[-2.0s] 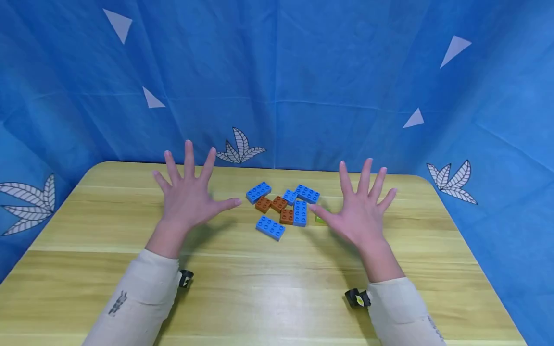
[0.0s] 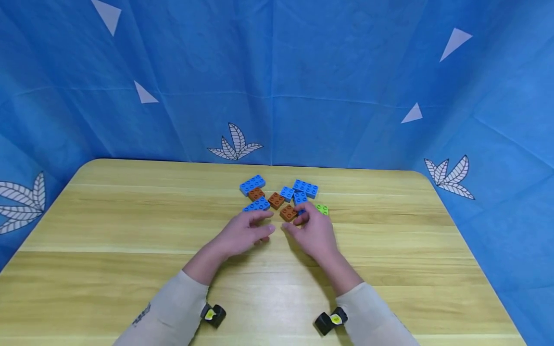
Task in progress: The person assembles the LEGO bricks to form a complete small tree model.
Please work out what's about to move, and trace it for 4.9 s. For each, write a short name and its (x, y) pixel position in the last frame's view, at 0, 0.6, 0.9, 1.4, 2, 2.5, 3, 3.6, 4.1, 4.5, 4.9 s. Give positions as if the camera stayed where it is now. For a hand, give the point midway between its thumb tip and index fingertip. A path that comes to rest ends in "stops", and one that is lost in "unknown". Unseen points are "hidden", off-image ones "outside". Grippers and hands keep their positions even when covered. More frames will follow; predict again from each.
orange square brick: (288, 213) (289, 213) (287, 217) (286, 219) (283, 223) (276, 230) stops
orange square brick: (276, 200) (276, 200) (276, 199) (275, 200) (273, 200) (274, 210) (274, 222) stops
orange square brick: (256, 194) (252, 189) (253, 186) stops
long blue brick: (256, 206) (262, 203) (264, 199) (247, 192) (252, 193) stops
left hand: (276, 219) (271, 202) (276, 200) (277, 203) (273, 203) (271, 213) (271, 222) (276, 222) stops
right hand: (290, 217) (290, 217) (290, 221) (290, 224) (288, 225) (282, 230) stops

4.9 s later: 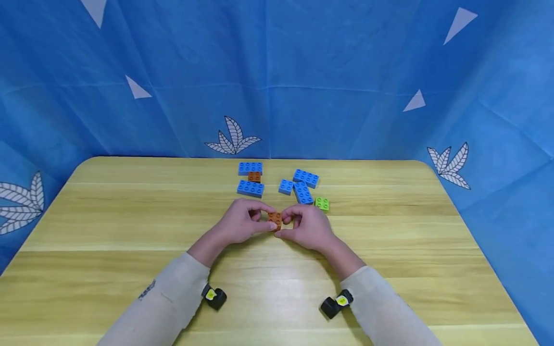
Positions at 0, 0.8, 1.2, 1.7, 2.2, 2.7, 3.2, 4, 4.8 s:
orange square brick: (255, 177) (255, 177) (255, 177) (255, 177) (254, 178) (252, 177) (251, 177) (260, 191) (271, 216)
long blue brick: (250, 188) (252, 189) (253, 189) (268, 198) stops
left hand: (279, 219) (255, 184) (246, 182) (260, 192) (256, 182) (256, 181) (252, 180) (261, 194) (270, 218)

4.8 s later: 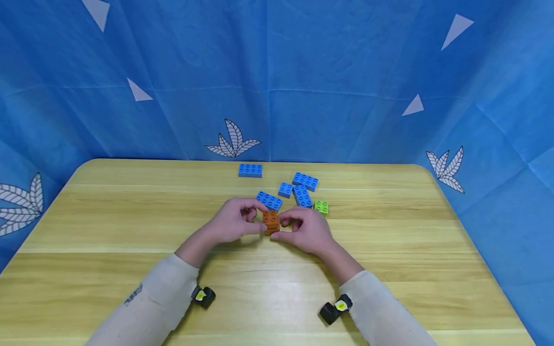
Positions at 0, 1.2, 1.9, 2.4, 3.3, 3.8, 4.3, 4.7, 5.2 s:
long blue brick: (269, 201) (269, 201) (269, 202) (269, 201) (263, 202) (257, 201) (256, 204) (258, 212) (263, 215)
left hand: (270, 220) (278, 219) (273, 204) (272, 197) (264, 202) (258, 201) (257, 204) (259, 212) (263, 217)

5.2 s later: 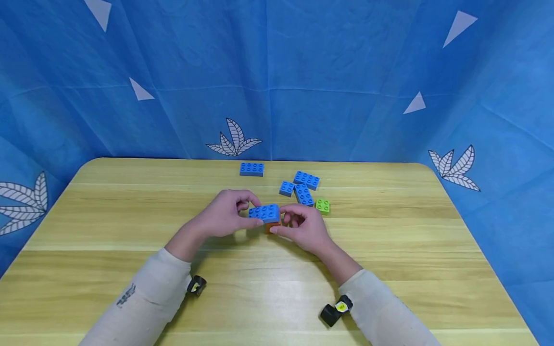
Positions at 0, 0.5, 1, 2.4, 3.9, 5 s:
left hand: (264, 215) (269, 215) (266, 216) (277, 213) (272, 215) (276, 216)

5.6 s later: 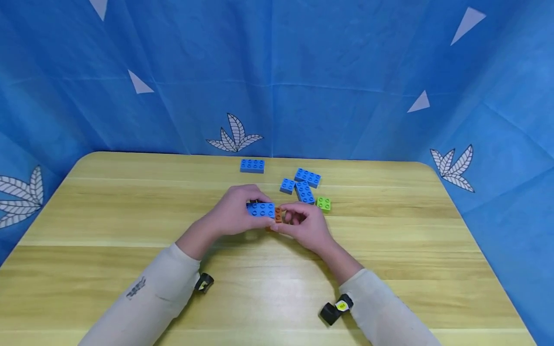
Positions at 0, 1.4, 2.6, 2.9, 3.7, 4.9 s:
long blue brick: (305, 192) (305, 192) (302, 200) (298, 205) (293, 210) (294, 211)
lime green square brick: (324, 204) (327, 196) (325, 191) stops
left hand: (276, 213) (265, 213) (263, 212) (264, 212) (275, 208) (283, 210)
right hand: (278, 218) (312, 207) (310, 205) (307, 208) (301, 211) (300, 212)

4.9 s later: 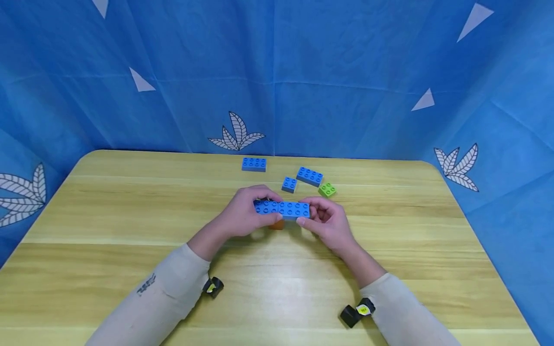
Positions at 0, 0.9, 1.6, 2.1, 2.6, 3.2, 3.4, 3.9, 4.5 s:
long blue brick: (254, 164) (254, 164) (254, 164) (255, 165) (254, 174) (257, 180) (262, 187) (269, 201) (271, 204)
left hand: (285, 209) (249, 169) (250, 161) (253, 164) (251, 173) (252, 182) (257, 188) (265, 200) (266, 204)

